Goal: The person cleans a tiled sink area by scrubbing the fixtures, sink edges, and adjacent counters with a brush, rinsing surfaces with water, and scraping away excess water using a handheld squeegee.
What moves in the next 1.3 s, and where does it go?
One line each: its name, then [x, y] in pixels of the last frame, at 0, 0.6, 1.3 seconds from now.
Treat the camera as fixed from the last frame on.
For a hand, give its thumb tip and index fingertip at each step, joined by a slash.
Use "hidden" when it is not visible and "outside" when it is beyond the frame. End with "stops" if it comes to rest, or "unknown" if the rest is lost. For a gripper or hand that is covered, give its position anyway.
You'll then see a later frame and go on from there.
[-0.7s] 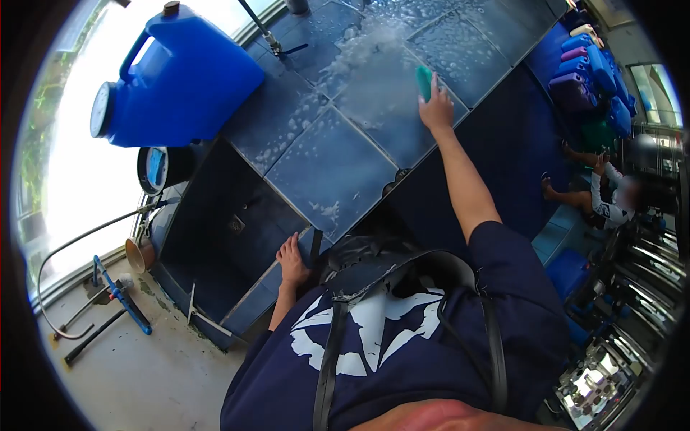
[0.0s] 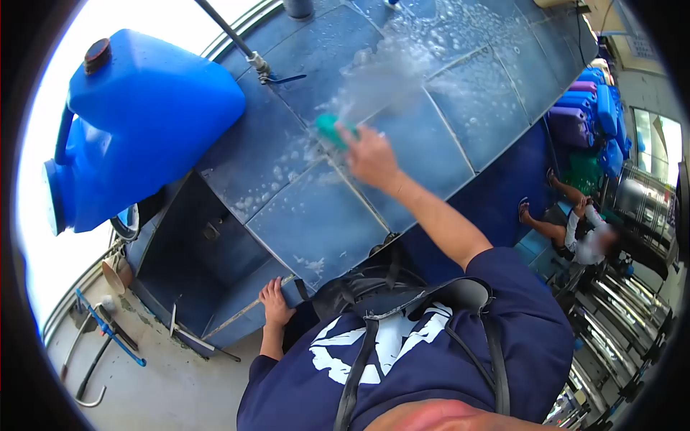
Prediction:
green scrub brush: [332, 131] [364, 101] hidden
right hand: [351, 152]/[343, 123] [379, 118]/[377, 86] [417, 103]/[423, 73]

